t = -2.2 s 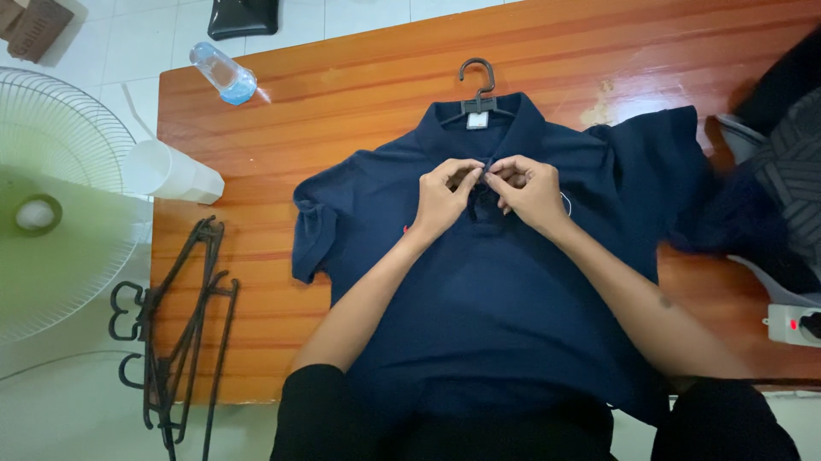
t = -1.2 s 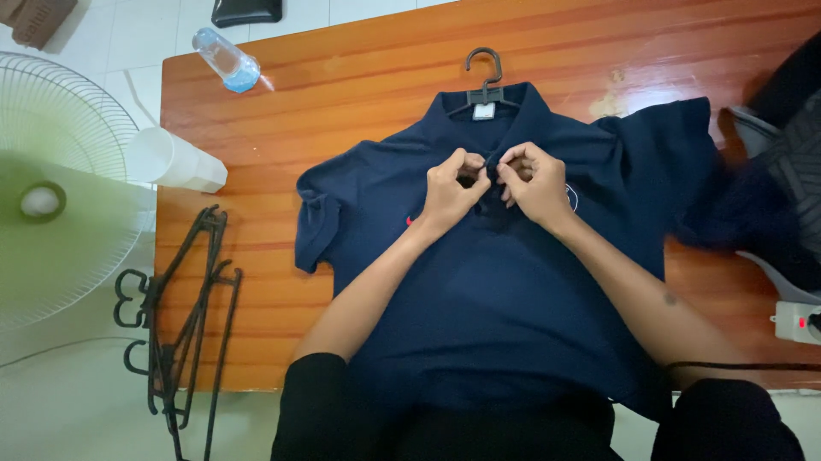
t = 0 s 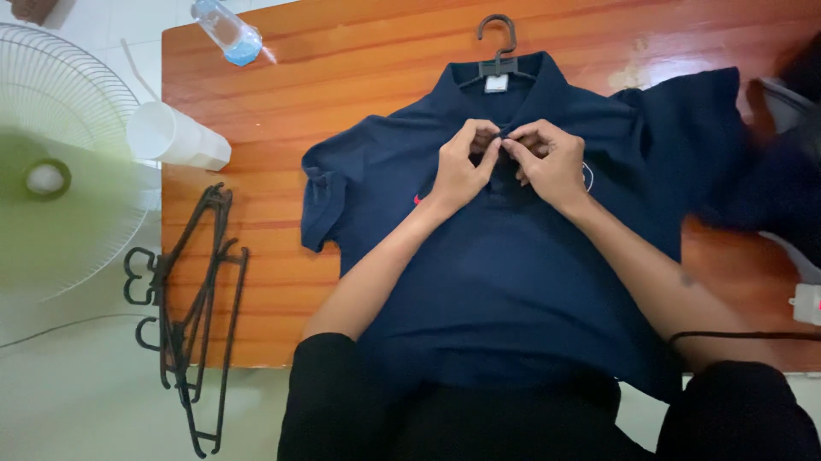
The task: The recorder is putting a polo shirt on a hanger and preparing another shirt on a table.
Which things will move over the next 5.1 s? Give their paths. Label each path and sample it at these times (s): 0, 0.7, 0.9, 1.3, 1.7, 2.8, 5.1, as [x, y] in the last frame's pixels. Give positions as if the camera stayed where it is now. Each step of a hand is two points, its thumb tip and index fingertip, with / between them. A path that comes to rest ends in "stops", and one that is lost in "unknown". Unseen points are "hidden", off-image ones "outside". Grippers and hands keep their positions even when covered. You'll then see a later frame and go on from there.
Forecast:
navy polo shirt: [507, 237] [502, 240] [505, 239] [504, 235] [504, 236] [511, 240] outside
left hand: [498, 140]/[495, 130] [497, 139]/[494, 131] [495, 139]/[492, 131] [498, 140]/[494, 132] [494, 136]/[489, 128] [502, 137]/[484, 139] [465, 2]/[506, 35]

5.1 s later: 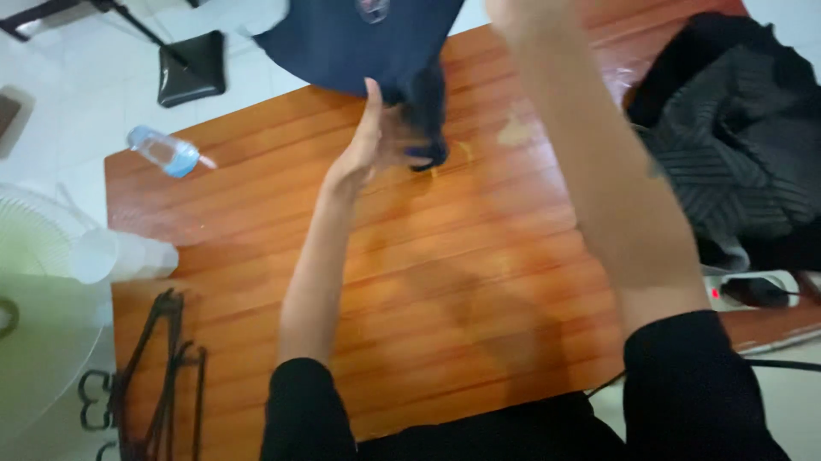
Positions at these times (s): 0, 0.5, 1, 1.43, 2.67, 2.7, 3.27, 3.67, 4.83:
navy polo shirt: [366, 45] [488, 4] [563, 47] [566, 41] [664, 75] [666, 73] [536, 82] stops
black plastic hanger: hidden hidden [725, 36] [740, 31] [773, 156] [773, 156] [773, 156] [773, 156] hidden
black sweatshirt with grey geometric pattern: [731, 147] [731, 147] [731, 147] [731, 147] hidden hidden hidden hidden [433, 218]
left hand: [364, 83]/[411, 101] outside [469, 39]/[448, 28] [590, 119]/[610, 67] [616, 153]/[642, 139] [615, 154]/[642, 140] [594, 154]/[619, 104] [509, 144]/[495, 103] [442, 214]/[417, 201]

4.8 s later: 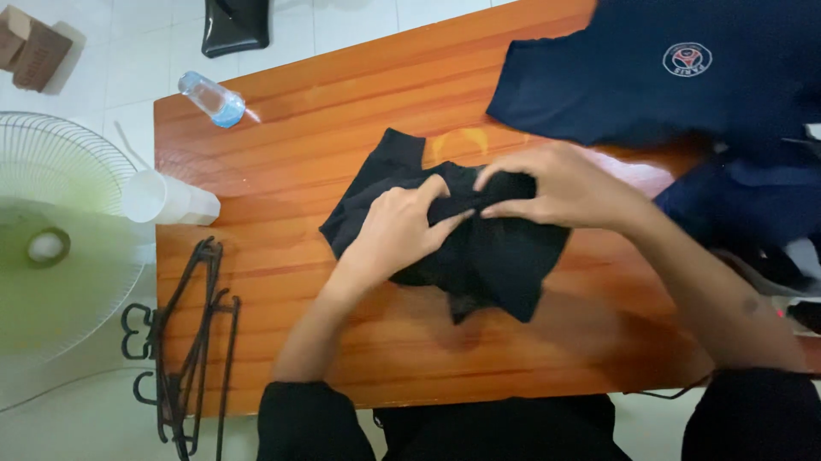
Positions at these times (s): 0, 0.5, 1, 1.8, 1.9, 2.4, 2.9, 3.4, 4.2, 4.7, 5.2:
black sweatshirt with grey geometric pattern: [462, 237] [451, 210] [399, 189] [366, 232] [401, 197] [413, 171] [398, 175] [354, 171] [310, 94] [340, 73] [416, 133]
left hand: [467, 215]/[442, 199] [267, 186]/[269, 157] [331, 263]/[342, 242] [249, 106]/[218, 110] unknown

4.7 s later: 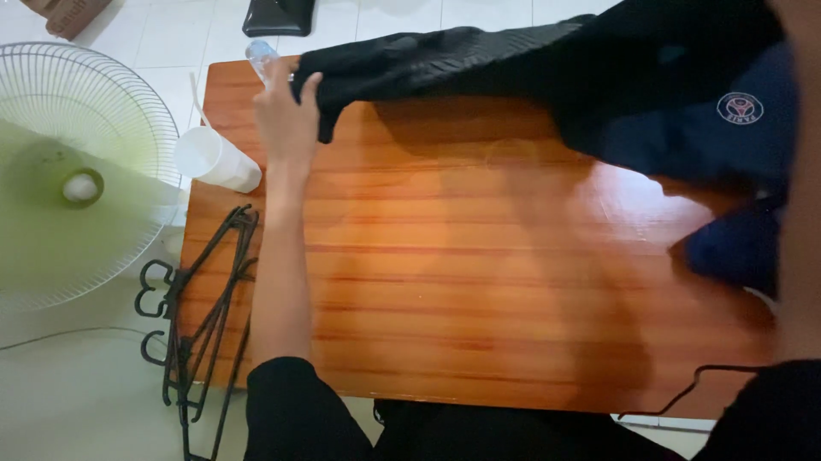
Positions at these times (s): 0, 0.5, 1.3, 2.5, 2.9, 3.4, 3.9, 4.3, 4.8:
black sweatshirt with grey geometric pattern: [513, 58] [545, 130] [534, 184] [534, 157] [522, 190] stops
left hand: [316, 75]/[294, 72] [348, 174]/[317, 185] [358, 258]/[334, 260] [336, 58]/[322, 26] [409, 169]/[388, 128] [410, 194]/[390, 150] [410, 207]/[390, 162] stops

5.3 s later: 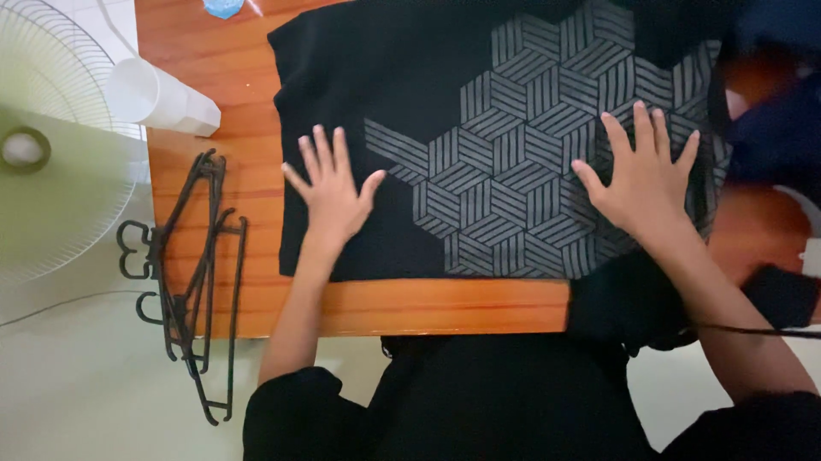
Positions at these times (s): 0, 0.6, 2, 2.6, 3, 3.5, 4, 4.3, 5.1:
left hand: [382, 172]/[334, 129] [413, 151]/[381, 105] [407, 144]/[380, 101] [462, 188]/[457, 140] [475, 157]/[477, 127] [486, 157]/[485, 113] stops
right hand: [581, 167]/[613, 114] [498, 95]/[502, 57] [567, 157]/[582, 100] [550, 149]/[563, 93] [504, 199]/[503, 146] [495, 213]/[499, 154] [494, 223]/[495, 163] [557, 146]/[588, 89] [516, 185]/[523, 131]

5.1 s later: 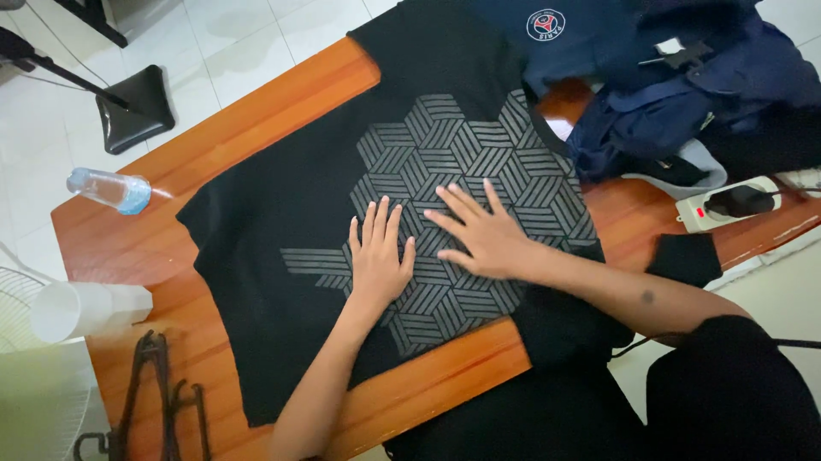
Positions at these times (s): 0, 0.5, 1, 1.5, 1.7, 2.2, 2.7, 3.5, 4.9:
right hand: [440, 256]/[431, 214] [436, 286]/[420, 239] [436, 287]/[422, 239] [438, 292]/[420, 243] [443, 256]/[432, 212] [437, 285]/[420, 238] [433, 301]/[418, 246] [456, 211]/[463, 160] [437, 289]/[420, 238]

